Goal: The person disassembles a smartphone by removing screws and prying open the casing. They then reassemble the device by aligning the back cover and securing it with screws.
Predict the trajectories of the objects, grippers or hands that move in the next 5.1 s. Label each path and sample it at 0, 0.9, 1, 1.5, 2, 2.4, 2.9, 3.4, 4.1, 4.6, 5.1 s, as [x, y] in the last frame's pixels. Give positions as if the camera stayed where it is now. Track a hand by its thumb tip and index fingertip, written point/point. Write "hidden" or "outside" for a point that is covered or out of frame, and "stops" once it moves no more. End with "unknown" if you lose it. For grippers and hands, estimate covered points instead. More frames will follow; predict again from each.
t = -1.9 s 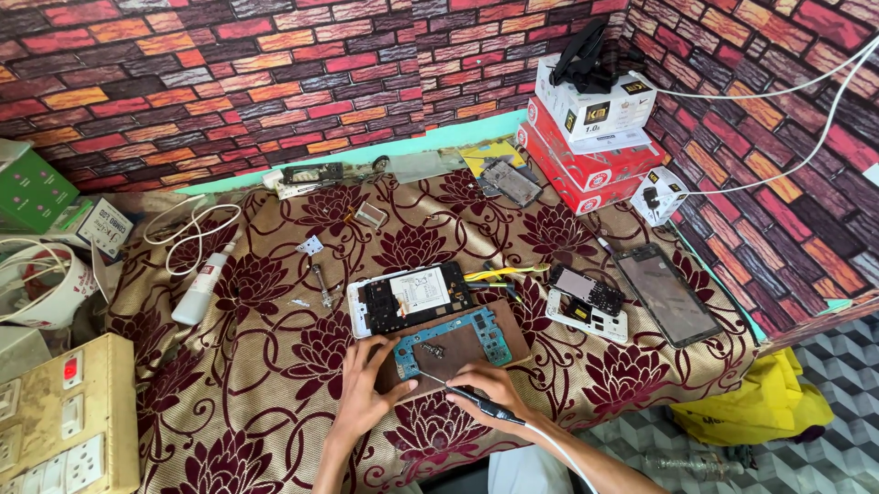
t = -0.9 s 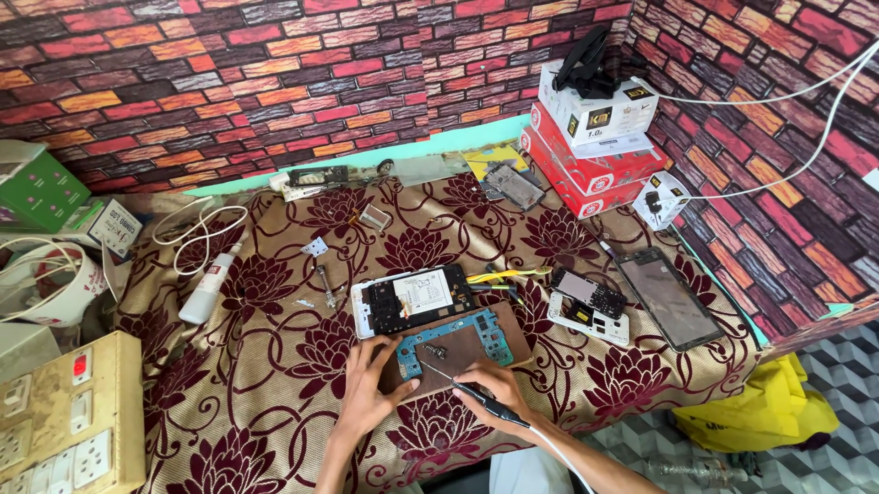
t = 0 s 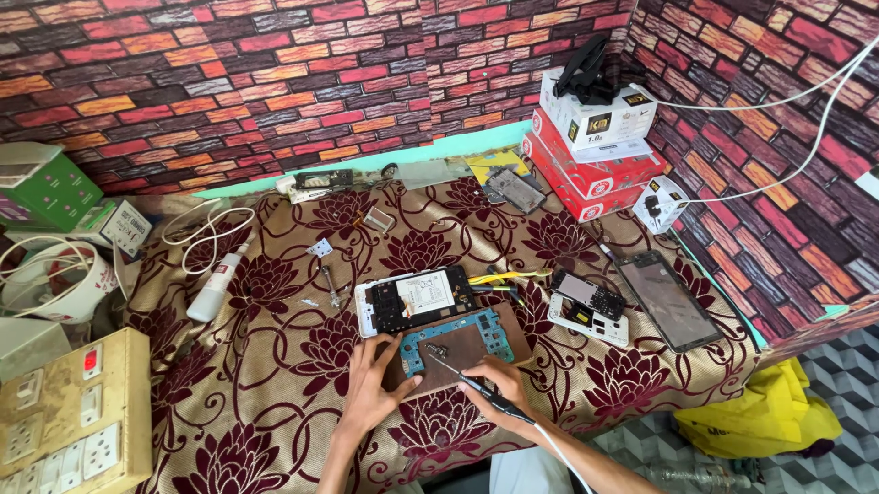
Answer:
black soldering iron: [488, 394] [545, 355] [540, 357] [538, 358] [536, 359] [524, 387] [535, 417] [540, 435] [545, 401] [531, 363] [530, 363]
left hand: [421, 383]/[398, 338] [392, 356]/[391, 332] [392, 355]/[392, 332] [392, 355]/[395, 334] [422, 384]/[397, 336] stops
right hand: [463, 383]/[467, 377] [524, 340]/[524, 323] [525, 345]/[518, 329] [526, 355]/[513, 331] [534, 358]/[513, 331] [551, 377]/[518, 353] [536, 388]/[538, 390] [530, 407]/[535, 407] [541, 398]/[542, 376] [520, 353]/[527, 340] [518, 357]/[531, 347]

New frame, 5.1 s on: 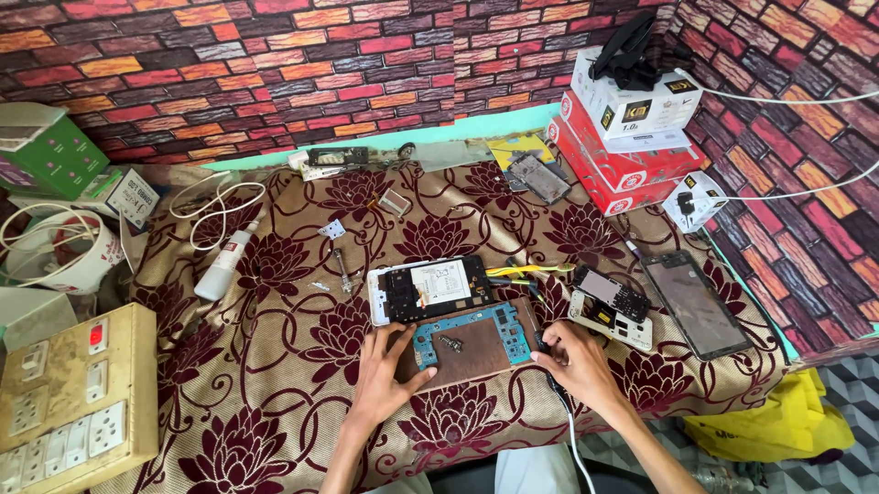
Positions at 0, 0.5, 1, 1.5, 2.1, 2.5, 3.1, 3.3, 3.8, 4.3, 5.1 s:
blue circuit board: [466, 318] [466, 318] [466, 318] [466, 318] [466, 318] [461, 318] [455, 315] [447, 318] [430, 320] [447, 315] [451, 325]
yellow toothbrush: [526, 269] [526, 269] [526, 269] [526, 269] [521, 266] [537, 223] [526, 282] [522, 302] [471, 322] [450, 344] [459, 357]
left hand: [436, 376]/[410, 329] [435, 375]/[411, 330] [435, 375]/[410, 330] [435, 375]/[411, 330] [436, 378]/[409, 329] [435, 379]/[410, 326] [424, 369]/[403, 320] [419, 366]/[399, 321] [409, 358]/[389, 317] [406, 356]/[397, 327] [394, 352]/[404, 337]
right hand: [536, 356]/[549, 347] [551, 347]/[572, 363] [561, 367]/[566, 374] [572, 301]/[566, 296] [552, 269]/[539, 262] [574, 251]/[568, 237] [518, 304]/[509, 302] [492, 316]/[475, 305] [468, 330]/[446, 325] [446, 347]/[418, 341] [455, 362]/[431, 355]

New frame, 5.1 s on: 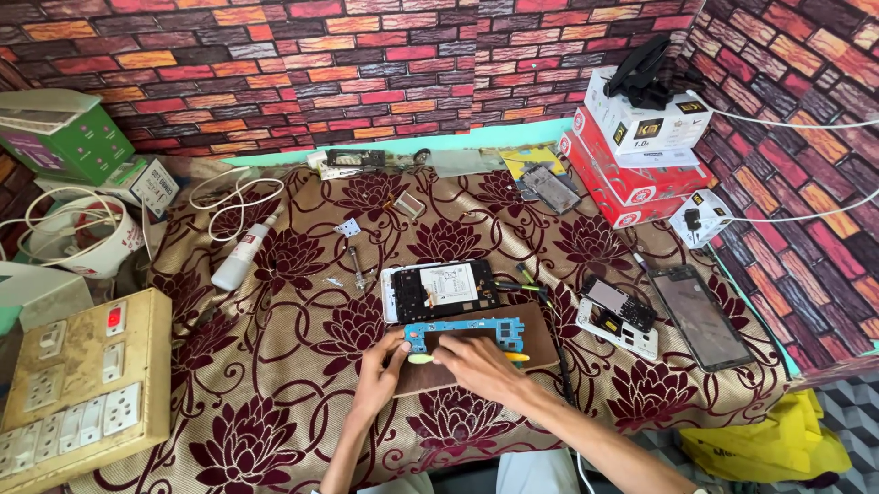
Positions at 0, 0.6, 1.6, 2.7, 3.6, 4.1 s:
blue circuit board: [461, 325] [460, 315] [449, 312] [456, 312] [415, 309] [405, 327]
yellow toothbrush: [470, 357] [473, 357] [488, 323] [535, 364] [529, 294] [504, 266]
left hand: [406, 348]/[415, 334] [404, 349]/[416, 337] [402, 349]/[414, 335] [405, 346]/[413, 337] [359, 328]/[371, 328] [350, 326]/[358, 325]
right hand: [464, 362]/[441, 354] [465, 357]/[449, 354] [496, 323]/[485, 323] [537, 374]/[522, 365] [505, 288]/[511, 288] [479, 274]/[495, 266]

